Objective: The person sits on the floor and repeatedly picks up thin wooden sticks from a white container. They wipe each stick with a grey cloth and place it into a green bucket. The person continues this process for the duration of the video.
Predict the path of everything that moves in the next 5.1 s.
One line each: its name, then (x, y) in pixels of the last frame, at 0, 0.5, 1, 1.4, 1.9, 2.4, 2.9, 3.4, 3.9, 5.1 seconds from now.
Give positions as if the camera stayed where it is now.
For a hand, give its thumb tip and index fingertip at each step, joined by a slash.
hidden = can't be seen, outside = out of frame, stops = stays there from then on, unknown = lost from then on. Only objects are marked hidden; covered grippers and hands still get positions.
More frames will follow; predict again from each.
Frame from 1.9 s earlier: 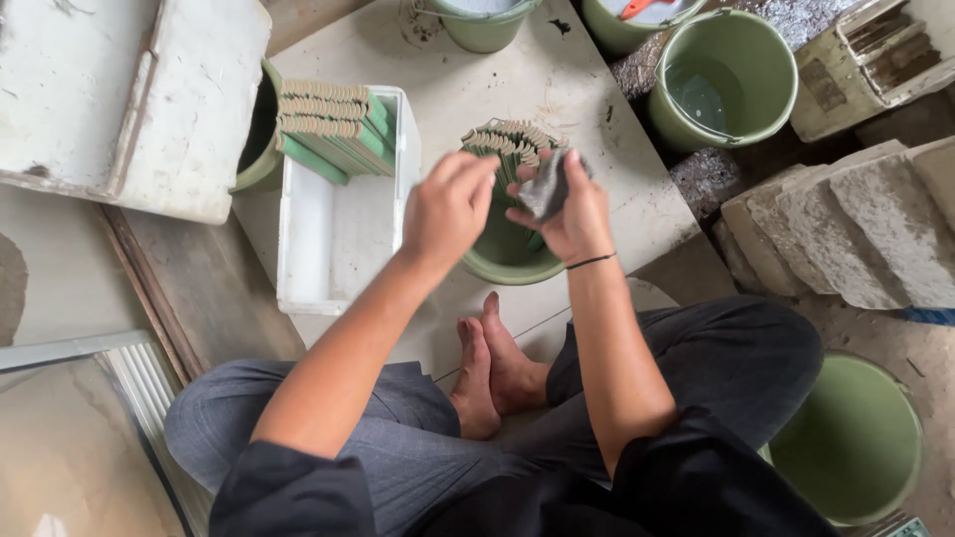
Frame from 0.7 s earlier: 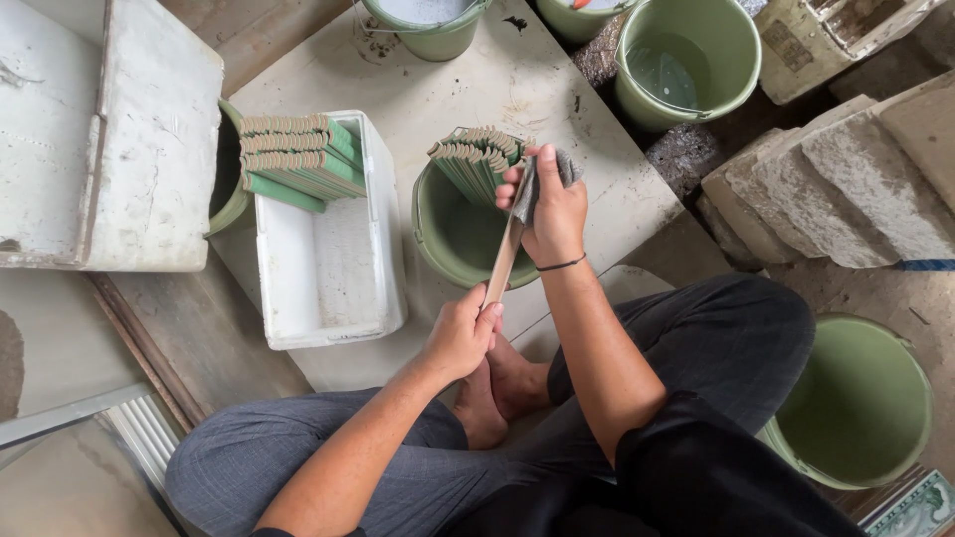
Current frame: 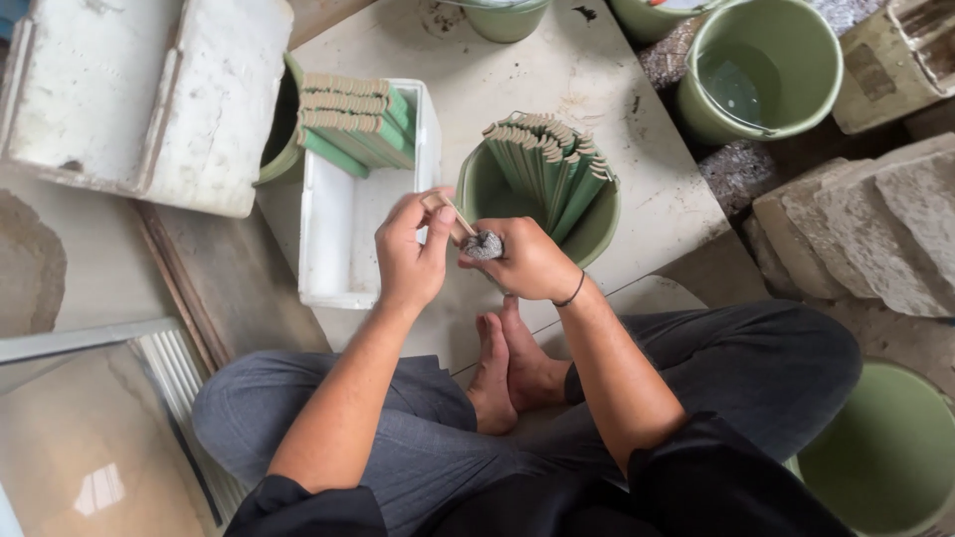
grey cloth: (482, 246) (482, 235) (502, 223) (484, 228) (449, 234) (504, 208) (501, 211) (500, 214) (502, 215) (748, 168)
green and tan stick: (461, 224) (397, 208) (520, 291) (474, 255) (419, 216) (304, 163) (334, 155) (336, 156) (340, 158) hidden
left hand: (448, 203)/(448, 190) (355, 181)/(339, 161) (503, 266)/(515, 228) (484, 239)/(492, 208) (437, 205)/(434, 182) (277, 145)/(264, 124) (341, 145)/(317, 128) (332, 143)/(293, 116) (339, 166)/(334, 142) (569, 198)/(565, 151)
right hand: (463, 261)/(471, 254) (481, 247)/(460, 216) (481, 207)/(484, 159) (466, 221)/(472, 160) (437, 255)/(449, 172) (491, 219)/(493, 185) (489, 221)/(487, 183) (487, 223)/(485, 184) (488, 225)/(487, 185) (806, 148)/(806, 108)

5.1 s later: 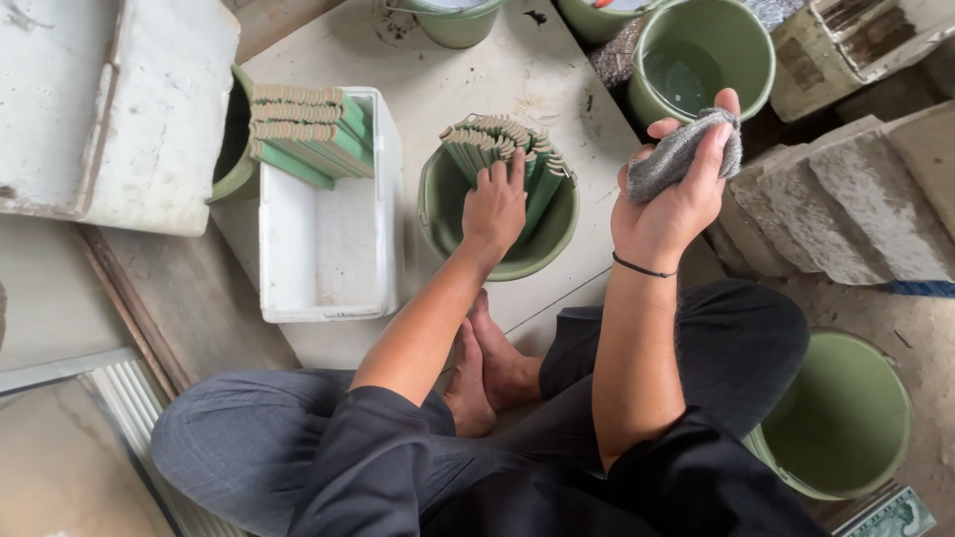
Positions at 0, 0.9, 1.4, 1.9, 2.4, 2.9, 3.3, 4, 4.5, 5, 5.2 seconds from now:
grey cloth: (679, 154) (573, 165) (496, 190) (539, 176) (462, 217) (415, 271) (438, 285) (478, 213) (520, 180) (443, 246) (421, 264)
green and tan stick: hidden (483, 179) (485, 179) (504, 236) (460, 174) (328, 229) (322, 259) (473, 186) (505, 219) (396, 206) (362, 232)
left hand: (526, 196)/(518, 150) (481, 168)/(471, 162) (470, 273)/(458, 237) (487, 285)/(473, 313) (460, 252)/(451, 272) (266, 191)/(289, 180) (267, 208)/(261, 171) (483, 264)/(488, 279) (506, 284)/(501, 298) (355, 200)/(345, 163) (322, 211)/(322, 199)
right hand: (727, 131)/(726, 94) (613, 129)/(572, 114) (470, 183)/(464, 174) (546, 146)/(530, 146) (429, 196)/(432, 206) (390, 292)/(415, 291) (412, 271)/(439, 285) (479, 182)/(475, 206) (507, 163)/(511, 147) (417, 258)/(433, 253) (398, 293)/(419, 276)

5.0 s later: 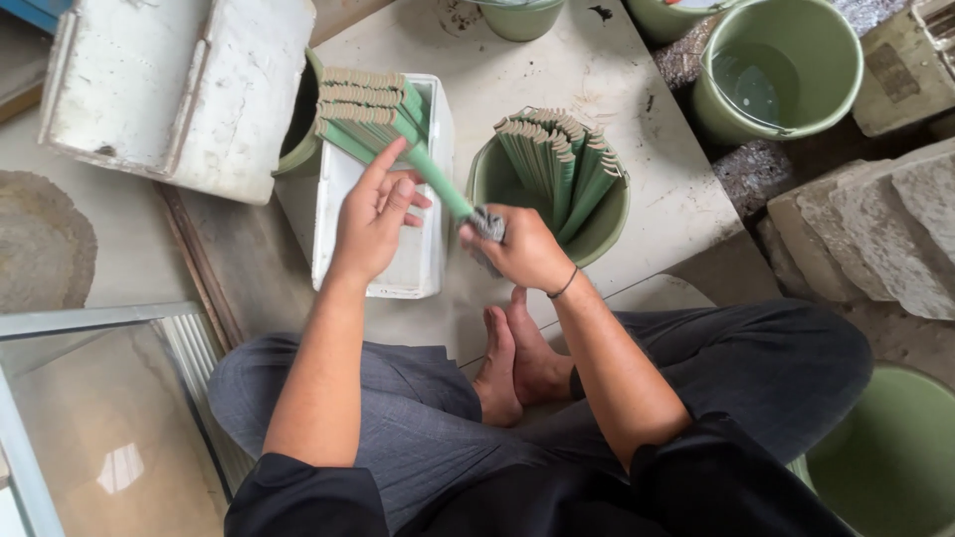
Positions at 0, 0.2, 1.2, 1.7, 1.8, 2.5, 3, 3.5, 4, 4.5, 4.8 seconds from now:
grey cloth: (486, 231) (464, 247) (495, 210) (623, 154) (669, 147) (668, 137) (556, 177) (572, 173) (498, 200) (533, 183) (488, 211)
green and tan stick: (445, 188) (410, 210) (356, 148) hidden hidden hidden hidden hidden hidden hidden hidden
green and tan stick: hidden hidden hidden hidden hidden (557, 188) (550, 182) (543, 229) (505, 165) (531, 188) (484, 161)
left hand: (407, 178)/(401, 142) (376, 187)/(376, 175) (351, 141)/(322, 129) (420, 141)/(424, 134) (480, 159)/(497, 130) (564, 184)/(554, 157) (540, 268)/(544, 269) (524, 276)/(525, 274) (481, 239)/(487, 250) (511, 251)/(519, 253) (425, 203)/(435, 185)
right hand: (460, 240)/(476, 238) (439, 272)/(460, 258) (482, 222)/(482, 192) (640, 122)/(652, 101) (713, 123)/(716, 101) (683, 127)/(714, 96) (574, 152)/(531, 153) (582, 145)/(565, 150) (483, 185)/(475, 185) (533, 163)/(516, 171) (472, 201)/(472, 204)

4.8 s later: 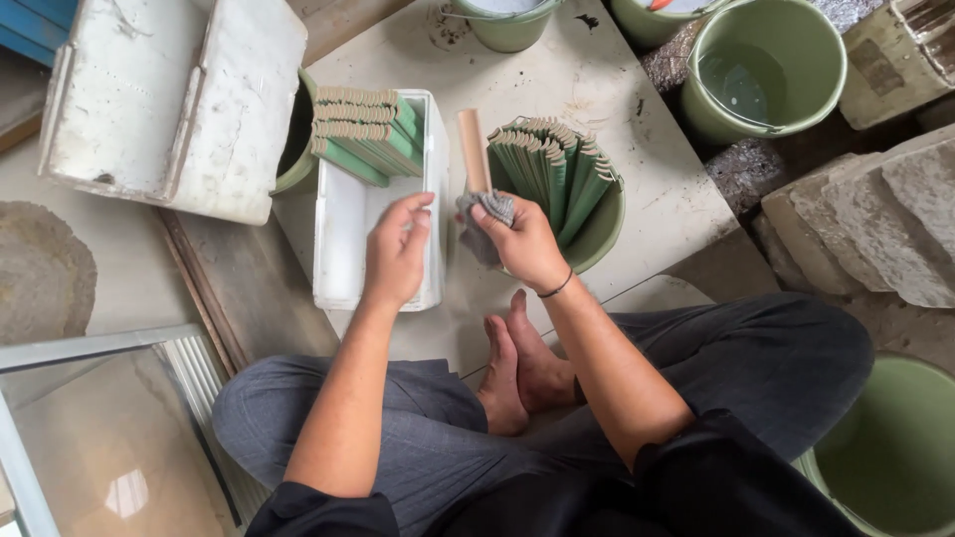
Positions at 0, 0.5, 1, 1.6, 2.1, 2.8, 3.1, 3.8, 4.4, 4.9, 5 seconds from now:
grey cloth: (483, 221) (457, 254) (500, 240) (514, 205) (522, 201) (513, 201) (513, 202) (752, 159) (666, 156) (561, 186) (562, 184)
green and tan stick: (477, 172) (369, 216) (408, 222) (492, 242) (330, 168) (351, 166) (355, 166) hidden hidden hidden hidden
left hand: (421, 215)/(430, 197) (334, 196)/(361, 185) (431, 218)/(451, 209) (514, 257)/(500, 253) (311, 163)/(312, 151) (344, 170)/(337, 169) (346, 168)/(339, 172) (566, 208)/(556, 166) (520, 186)/(526, 172) (541, 291)/(546, 291) (534, 295)/(537, 284)
right hand: (467, 211)/(468, 215) (434, 268)/(451, 279) (472, 248)/(483, 263) (504, 177)/(485, 209) (523, 175)/(501, 175) (513, 178)/(491, 180) (513, 178)/(493, 181) (810, 149)/(768, 113) (700, 129)/(661, 117) (564, 157)/(518, 167) (548, 169)/(540, 170)

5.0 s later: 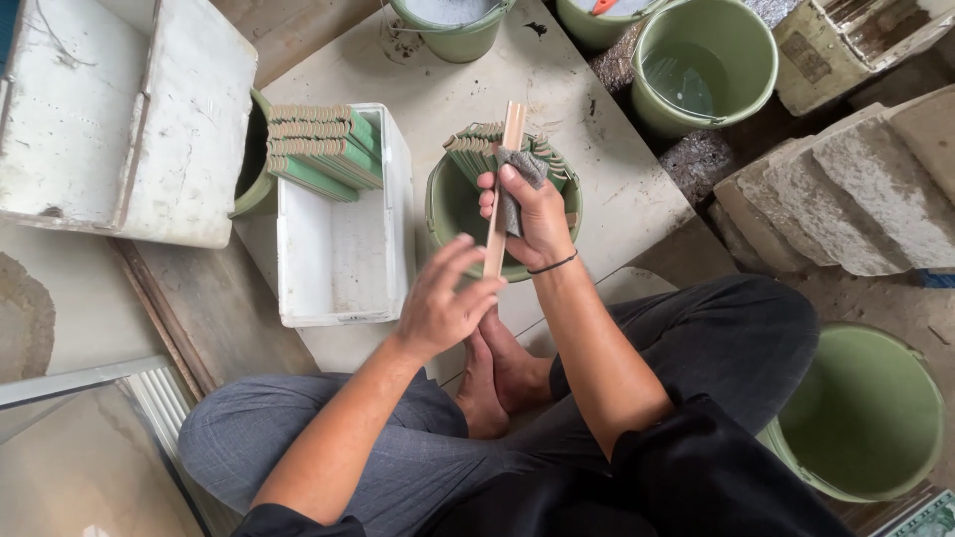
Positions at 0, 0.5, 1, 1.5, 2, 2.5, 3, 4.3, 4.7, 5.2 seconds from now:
grey cloth: (518, 182) (544, 170) (523, 187) (461, 213) (419, 260) (490, 191) (508, 183) stops
green and tan stick: (504, 191) (508, 234) (500, 220) (440, 180) (332, 232) (383, 219) (446, 266) (321, 181) (316, 180) (308, 178)
left hand: (498, 291)/(499, 279) (492, 297)/(481, 297) (487, 283)/(477, 275) (410, 229)/(399, 217) (285, 211)/(276, 193) (393, 230)/(398, 216) (452, 268)/(443, 215) (324, 184)/(303, 190) (344, 188)/(354, 209) (342, 184)/(352, 204)
right hand: (503, 168)/(495, 170) (536, 151)/(536, 133) (531, 154)/(498, 179) (430, 220)/(435, 217) (407, 282)/(420, 292) (469, 186)/(457, 162) (520, 159)/(497, 169) (511, 159)/(489, 163) stops

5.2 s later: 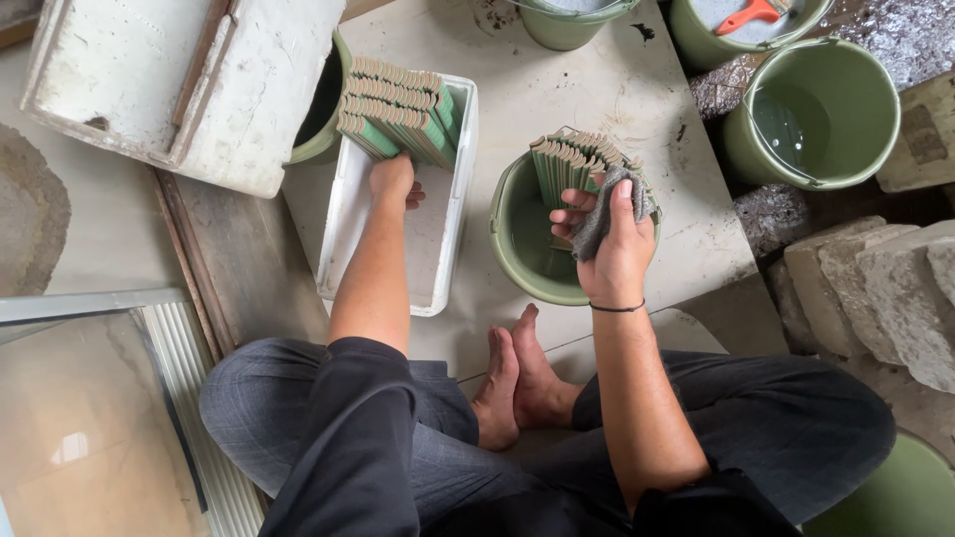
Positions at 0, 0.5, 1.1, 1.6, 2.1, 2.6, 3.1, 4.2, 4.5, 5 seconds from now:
grey cloth: (609, 206) (808, 229) (874, 260) (620, 216) (630, 207) (574, 215) (519, 262) (600, 217) (539, 233) (586, 232)
green and tan stick: (695, 313) (695, 313) (651, 280) (927, 507) (724, 343) (753, 286) (634, 311) (673, 403) (739, 364) (813, 375)
left hand: (406, 154)/(410, 176) (457, 209)/(446, 217) (611, 251)/(616, 248) (528, 266)/(560, 240) (551, 330)/(565, 282) (536, 286)/(542, 239) (485, 228)/(488, 228) (553, 285)/(556, 320) (523, 264)/(527, 319) (542, 299)/(527, 321)
right hand: (627, 185)/(597, 180) (871, 222)/(826, 189) (949, 257)/(896, 217) (658, 185)/(605, 178) (627, 185)/(621, 168) (558, 201)/(555, 182) (490, 280)/(497, 280) (611, 199)/(589, 201) (515, 239)/(536, 185) (625, 208)/(564, 198)

